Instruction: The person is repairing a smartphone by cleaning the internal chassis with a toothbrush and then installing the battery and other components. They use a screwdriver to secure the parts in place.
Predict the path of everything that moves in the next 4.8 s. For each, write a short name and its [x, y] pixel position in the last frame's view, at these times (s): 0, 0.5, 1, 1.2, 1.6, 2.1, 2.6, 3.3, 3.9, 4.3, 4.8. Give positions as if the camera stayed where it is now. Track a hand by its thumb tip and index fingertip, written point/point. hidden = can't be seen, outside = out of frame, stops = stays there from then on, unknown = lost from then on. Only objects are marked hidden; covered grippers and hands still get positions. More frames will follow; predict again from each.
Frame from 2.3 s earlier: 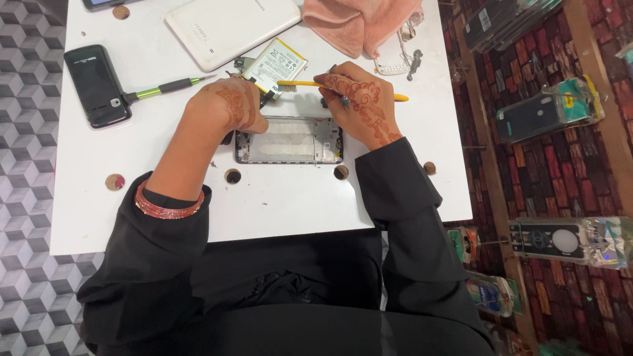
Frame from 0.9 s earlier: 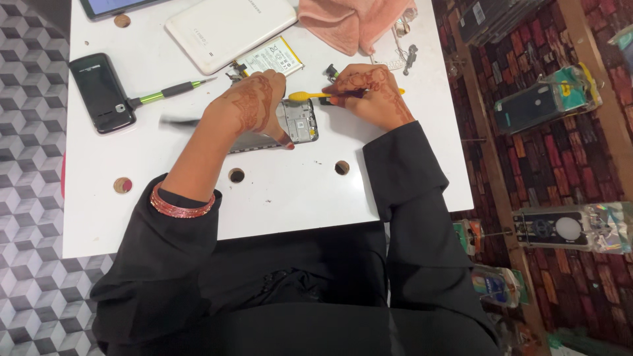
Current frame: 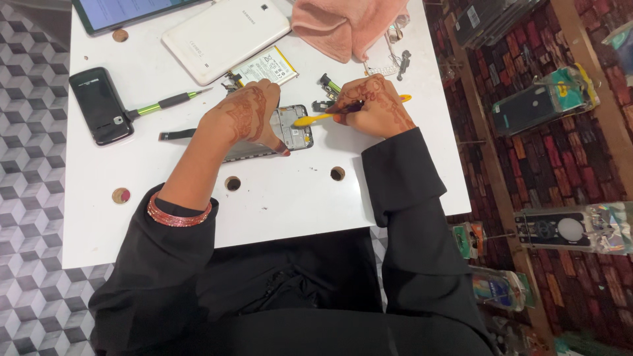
yellow toothbrush: [352, 111] [336, 102] [344, 107] [356, 101] [358, 101] [349, 109] [330, 110] [339, 121] [351, 118] [358, 86] [371, 79]
left hand: [286, 158]/[265, 105] [284, 159]/[265, 105] [284, 160]/[267, 105] [283, 160]/[267, 105] [283, 159]/[267, 106] [282, 161]/[265, 108] [283, 159]/[267, 106] [282, 163]/[264, 108] [272, 166]/[263, 112] [272, 156]/[262, 107] [205, 150]/[197, 107]
right hand: [337, 120]/[338, 112] [321, 108]/[316, 98] [326, 116]/[325, 105] [342, 111]/[339, 101] [341, 110]/[339, 100] [336, 117]/[332, 107] [315, 119]/[311, 109] [332, 129]/[326, 125] [341, 133]/[339, 124] [346, 87]/[341, 79] [362, 79]/[357, 70]

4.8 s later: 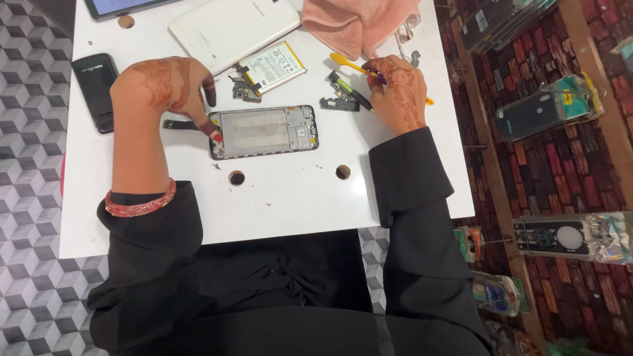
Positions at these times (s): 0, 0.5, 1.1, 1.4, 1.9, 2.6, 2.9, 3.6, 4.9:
white phone battery with yellow edges: [272, 66] [273, 65] [275, 62] [275, 64] [291, 51] [332, 64] [300, 69] [252, 66] [262, 27]
phone motherboard with metal shields: [245, 90] hidden hidden hidden [259, 89] [297, 74] [282, 79] [260, 87] [295, 60]
left hand: [210, 143]/[203, 99] [267, 102]/[247, 57] [271, 93]/[258, 55] [282, 95]/[247, 63] [287, 66]/[256, 70] [309, 104]/[309, 73] [298, 52]/[299, 34] [257, 101]/[243, 59] [266, 41]/[271, 7]
right hand: [372, 78]/[368, 69] [366, 78]/[366, 69] [361, 81]/[362, 71] [361, 82]/[363, 71] [361, 66]/[369, 42] [348, 69]/[352, 63] [349, 73]/[348, 70] [355, 85]/[354, 74] [334, 83]/[337, 63]

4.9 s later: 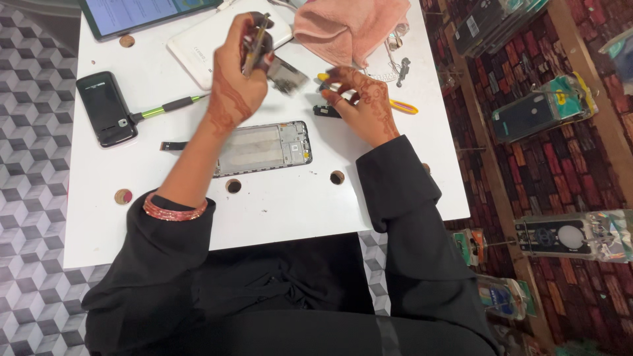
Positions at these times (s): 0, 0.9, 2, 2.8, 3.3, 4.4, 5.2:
white phone battery with yellow edges: [255, 46] [235, 50] [256, 57] [258, 140] [251, 148] stops
phone motherboard with metal shields: [285, 75] [315, 110] [295, 146] [300, 147] [292, 146] stops
left hand: [260, 59]/[264, 28] [258, 44]/[236, 28] [269, 65]/[242, 30] [275, 143]/[275, 114] [271, 143]/[267, 105] [283, 154]/[277, 115] [279, 150]/[277, 118]
right hand: [327, 95]/[329, 77] [319, 95]/[316, 82] [295, 178]/[279, 131] [296, 140]/[287, 126] [299, 152]/[289, 145] [303, 130]/[297, 122] [294, 168]/[288, 150]

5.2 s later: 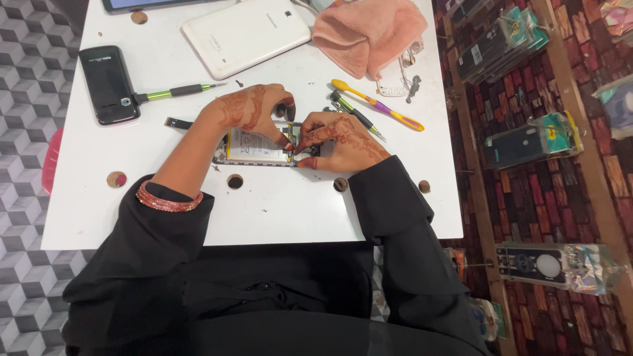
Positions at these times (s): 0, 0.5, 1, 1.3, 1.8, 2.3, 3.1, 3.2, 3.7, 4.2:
open smartphone chassis: [267, 144] [260, 145] [296, 149] [291, 151] [292, 146] [297, 131] [298, 137] stops
white phone battery with yellow edges: [258, 144] [251, 150] [296, 158] [295, 160] [300, 150] [302, 131] [306, 138] [306, 138] [306, 137] [305, 142]
phone motherboard with metal shields: [303, 144] [291, 123] [291, 114] [276, 119] [262, 126] [262, 130] [265, 135] stops
left hand: [285, 149]/[285, 118] [271, 141]/[267, 101] [278, 142]/[270, 126] [259, 148]/[285, 94] [259, 162]/[278, 108] [261, 144]/[272, 100] [270, 121]/[278, 98] [270, 120]/[279, 97] [276, 124]/[281, 104] [279, 128]/[278, 103]
right hand: [302, 169]/[298, 151] [304, 153]/[308, 135] [318, 124]/[314, 115] [305, 130]/[303, 113] [303, 144]/[303, 117] [284, 167]/[275, 120] [284, 163]/[277, 128] [284, 163]/[277, 129] [283, 163]/[287, 105] [331, 108]/[339, 115]

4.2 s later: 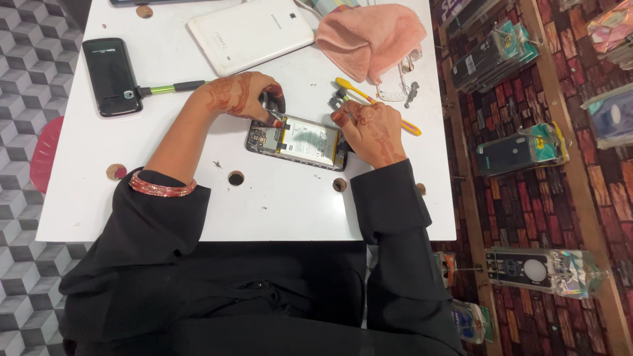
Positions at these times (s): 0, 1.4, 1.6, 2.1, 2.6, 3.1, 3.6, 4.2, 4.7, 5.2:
right hand: [332, 112]/[339, 119] [296, 153]/[288, 131] [296, 147]/[283, 133] [297, 147]/[280, 138] [298, 145]/[282, 134] [294, 148]/[288, 135] [297, 145]/[286, 135] [287, 173]/[280, 139] [286, 165]/[276, 141] [285, 161]/[278, 138]

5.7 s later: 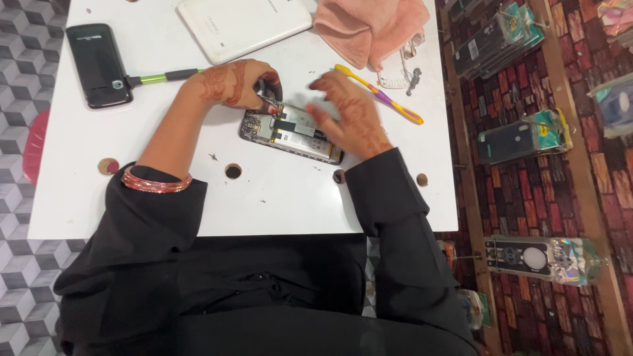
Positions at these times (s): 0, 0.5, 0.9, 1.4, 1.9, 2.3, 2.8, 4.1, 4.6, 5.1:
open smartphone chassis: [292, 133] [289, 133] [280, 136] [273, 141] [271, 141] [271, 141] [271, 141] [266, 126] stops
white phone battery with yellow edges: [303, 133] [300, 134] [291, 137] [284, 141] [282, 141] [282, 141] [282, 141] [281, 124] stops
phone motherboard with metal shields: [258, 126] [254, 129] [244, 134] [236, 140] [236, 144] [236, 144] [236, 144] [232, 134] stops
black plastic speaker module: [338, 100] [338, 100] [338, 100] [338, 100] [338, 100] [334, 109] [311, 91] stops
small charging circuit board: hidden hidden [335, 97] [335, 97] [341, 92] [335, 91] [338, 83] [313, 110] [312, 108] [312, 114]
left hand: [275, 115]/[274, 88] [265, 131]/[270, 97] [252, 131]/[258, 97] [245, 135]/[248, 110] [302, 108]/[295, 84] [286, 102]/[308, 100] [267, 85]/[277, 81] [292, 153]/[303, 99] stops
right hand: [309, 110]/[312, 91] [355, 92]/[343, 85] [381, 77]/[380, 64] [350, 96]/[346, 87] [342, 98]/[346, 90] [345, 96]/[350, 79] [348, 97]/[344, 66] [323, 103]/[325, 89] stops

